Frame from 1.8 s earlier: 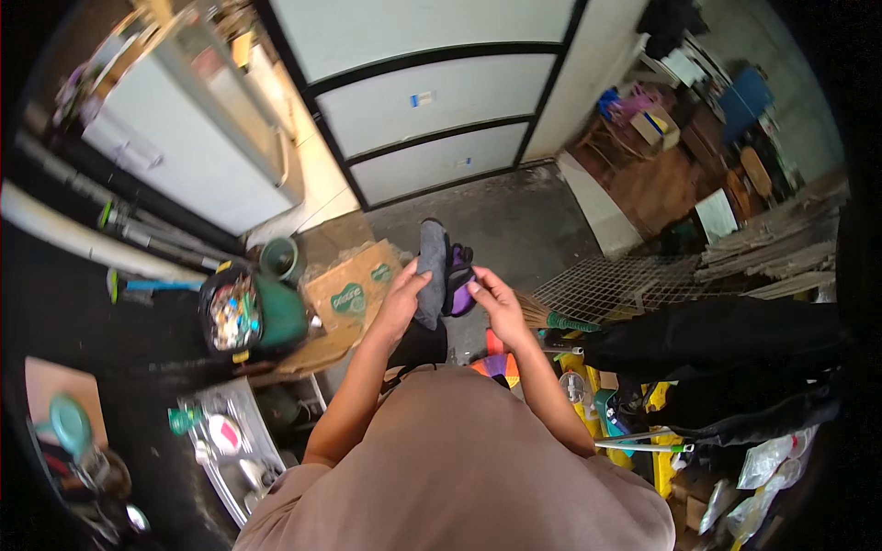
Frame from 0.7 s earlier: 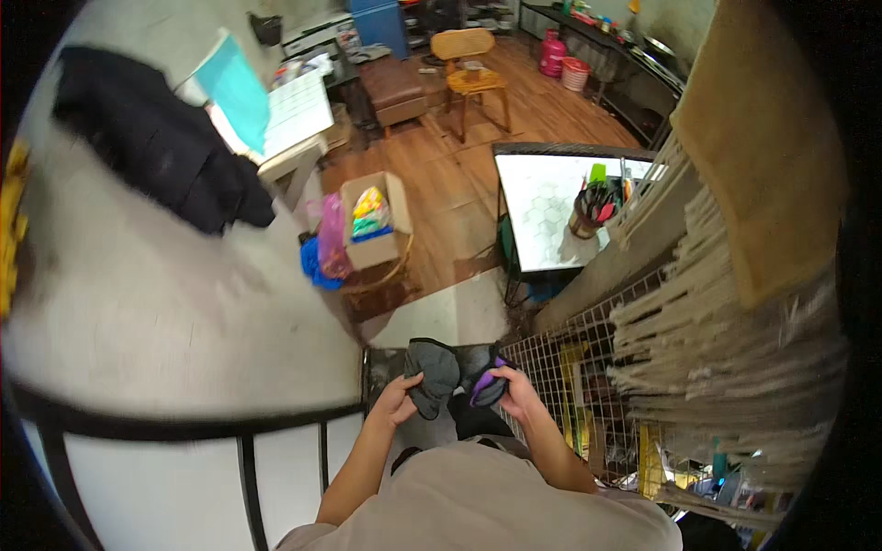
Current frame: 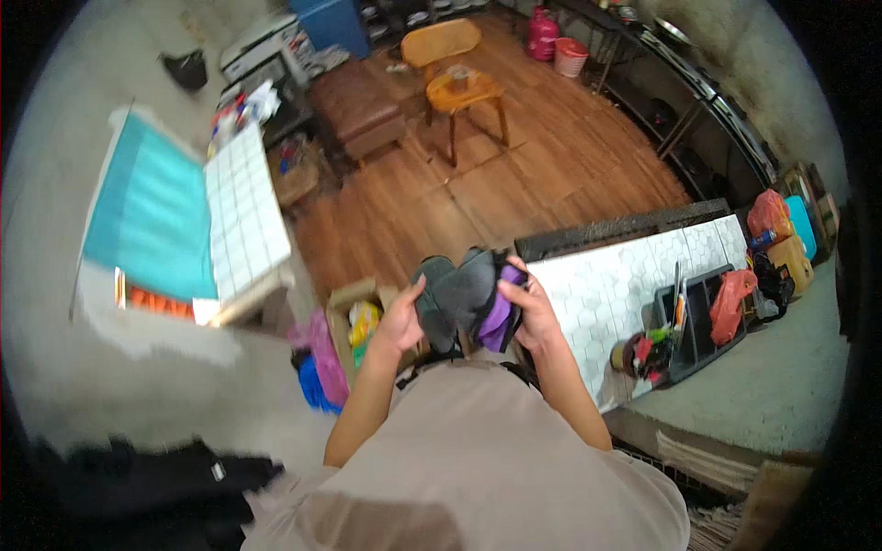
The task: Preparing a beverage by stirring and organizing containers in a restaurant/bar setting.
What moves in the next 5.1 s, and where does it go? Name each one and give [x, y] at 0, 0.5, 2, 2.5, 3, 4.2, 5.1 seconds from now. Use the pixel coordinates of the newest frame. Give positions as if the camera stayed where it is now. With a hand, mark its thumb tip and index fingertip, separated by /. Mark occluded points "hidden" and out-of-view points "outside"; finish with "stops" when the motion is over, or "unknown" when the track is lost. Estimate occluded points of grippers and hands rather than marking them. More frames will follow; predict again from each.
gray pot holder: [441, 303] [485, 155] [654, 106] [723, 149] [799, 203] hidden hidden
purple and gray pot holder: [496, 306] [501, 180] [657, 120] [735, 158] [792, 222] hidden hidden
left hand: [424, 278]/[445, 274] [488, 165]/[491, 156] [662, 119]/[663, 131] [717, 150]/[718, 156] [800, 195]/[802, 202] [603, 77]/[592, 77] [532, 110]/[534, 113]
right hand: [502, 281]/[497, 261] [498, 165]/[510, 165] [673, 114]/[674, 109] [735, 166]/[741, 164] [795, 220]/[794, 240] [561, 85]/[553, 88] [470, 68]/[466, 68]

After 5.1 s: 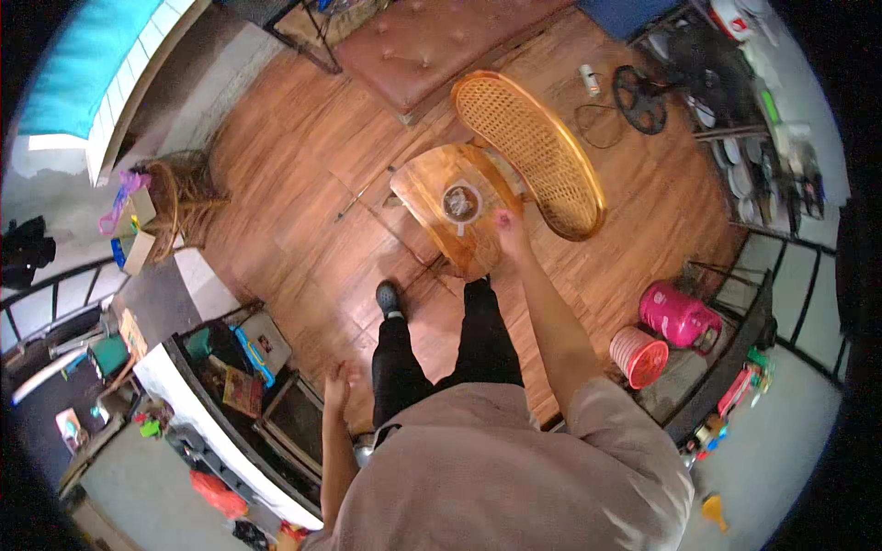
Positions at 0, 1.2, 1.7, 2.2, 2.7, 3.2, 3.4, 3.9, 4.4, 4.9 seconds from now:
thin stirring stick: hidden [453, 208] [459, 205] [459, 202] [458, 208] [450, 214] [443, 227] [437, 222] [440, 203] [444, 205]
left hand: [346, 363]/[353, 361] [400, 419]/[407, 417] [416, 432]/[422, 432] [417, 426]/[425, 424] [416, 420]/[424, 420] [415, 418]/[423, 417] [418, 392]/[417, 391] [422, 257]/[430, 257] [423, 267]/[431, 268] [425, 266]/[426, 266]
right hand: [494, 220]/[494, 210] [460, 199]/[462, 201] [470, 199]/[471, 203] [470, 200]/[475, 197] [471, 208]/[468, 212] [461, 215]/[460, 219] [448, 233]/[447, 234] [444, 232]/[447, 228] [442, 198]/[444, 193] [448, 206]/[452, 200]

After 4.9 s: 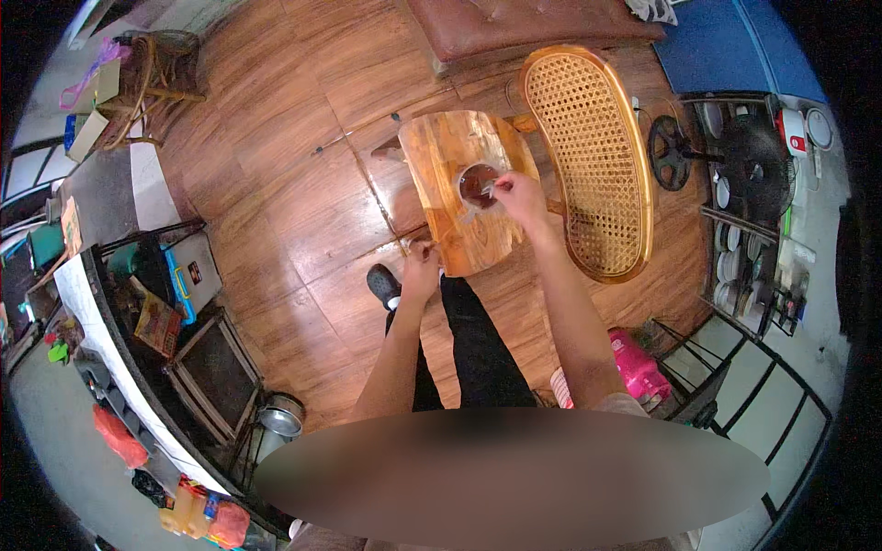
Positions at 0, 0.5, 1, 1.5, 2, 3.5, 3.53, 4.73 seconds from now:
thin stirring stick: [489, 187] [504, 186] [525, 201] [498, 199] [487, 183] [536, 204] [537, 207] [503, 202]
left hand: [436, 246]/[436, 246] [452, 237]/[441, 226] [447, 244]/[437, 238] [440, 248]/[436, 241] [439, 249]/[435, 243] [441, 254]/[437, 248] [437, 254]/[433, 249] [430, 256]/[429, 253]
right hand: [494, 191]/[500, 186] [510, 189]/[512, 187] [531, 201]/[532, 198] [504, 204]/[507, 202] [494, 185]/[499, 180] [547, 211]/[549, 207] [547, 212]/[549, 208] [505, 214]/[509, 197]

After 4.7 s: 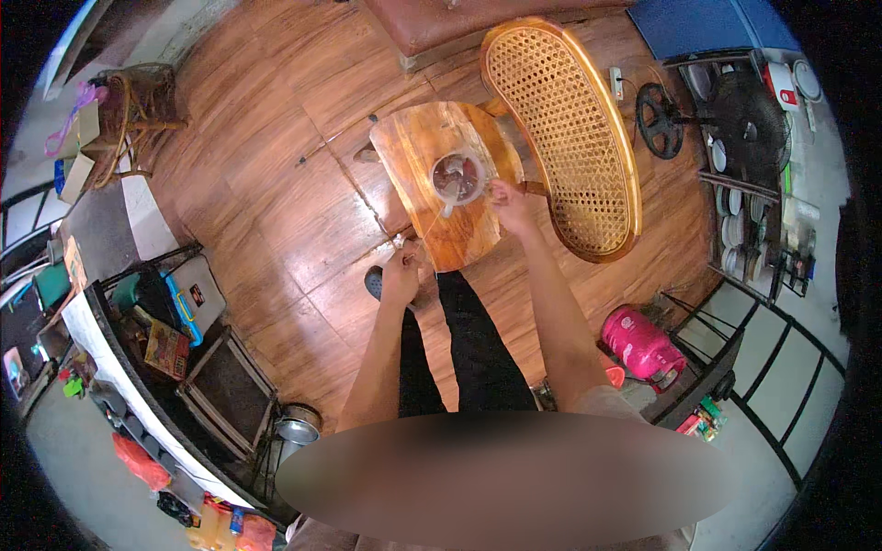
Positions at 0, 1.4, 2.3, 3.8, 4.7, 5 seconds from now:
thin stirring stick: [485, 191] [452, 251] [484, 189] [485, 183] [487, 176] [484, 175]
left hand: [414, 255]/[414, 252] [453, 249]/[437, 245] [361, 313]/[363, 312] [374, 329]/[376, 328] [364, 337]/[367, 336] [364, 340]/[368, 339]
right hand: [488, 203]/[491, 185] [453, 240]/[449, 245] [491, 186]/[492, 189] [495, 177]/[499, 176] [503, 176]/[503, 172] [506, 170]/[505, 168]

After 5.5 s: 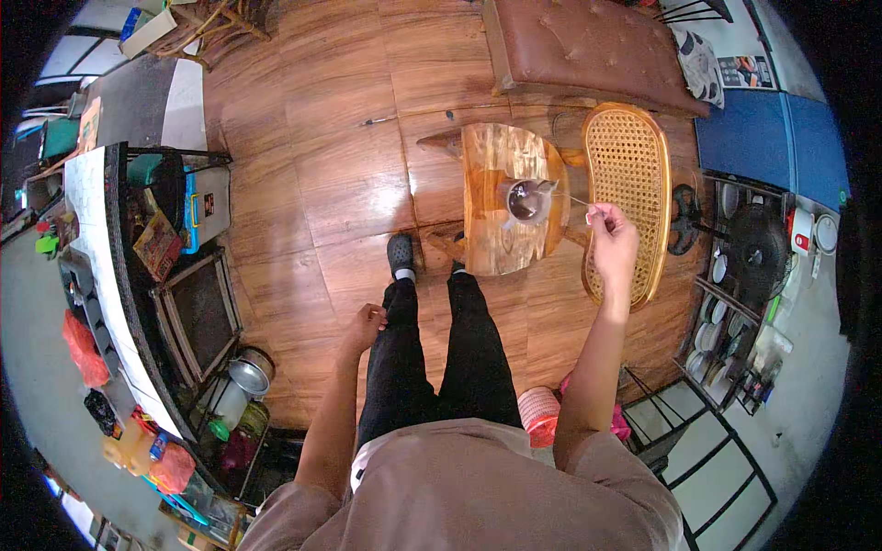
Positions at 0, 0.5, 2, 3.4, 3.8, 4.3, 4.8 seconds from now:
clear plastic pitcher of tea: [528, 201] [528, 201] [528, 201] [528, 201] [533, 204] [530, 207] [520, 221]
thin stirring stick: [576, 200] [555, 203] [558, 198] [556, 233] [594, 296] [590, 303] [586, 296]
left hand: [382, 310]/[383, 310] [379, 310]/[378, 310] [458, 386]/[458, 383] [495, 322]/[481, 312] [512, 220]/[496, 207] [520, 212]/[512, 212] [494, 229]/[488, 223]
right hand: [593, 212]/[592, 209] [565, 209]/[565, 206] [565, 195]/[565, 193] [574, 232]/[573, 232] [597, 295]/[594, 294] stops

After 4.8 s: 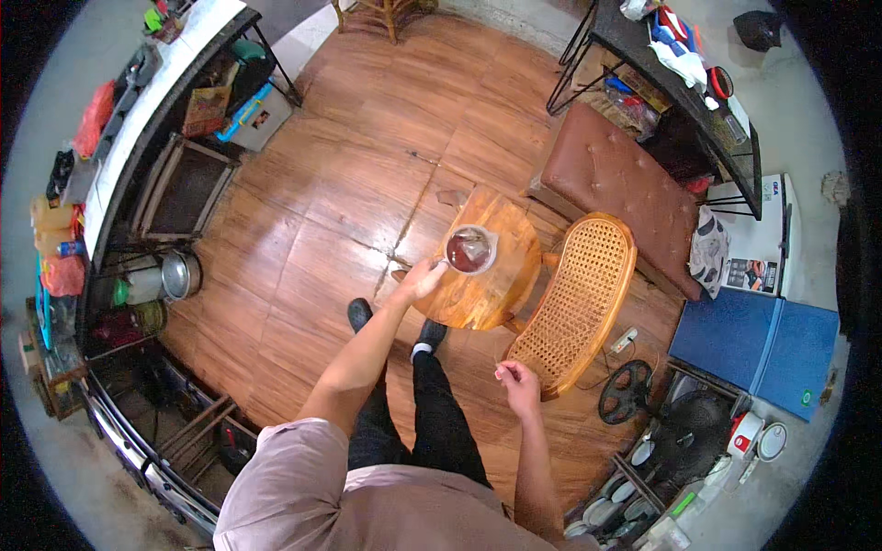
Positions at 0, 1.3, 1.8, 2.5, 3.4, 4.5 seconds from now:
clear plastic pitcher of tea: [470, 251] [113, 89] [118, 37] outside outside [161, 1]
thin stirring stick: [496, 366] [327, 186] [297, 59] outside outside hidden
left hand: [446, 262]/[445, 262] [171, 117]/[170, 128] [151, 71]/[149, 76] [156, 36]/[157, 40] [179, 51]/[185, 52] [202, 28]/[189, 43]
right hand: [500, 367]/[498, 368] [330, 186]/[330, 188] [299, 56]/[299, 59] outside outside unknown

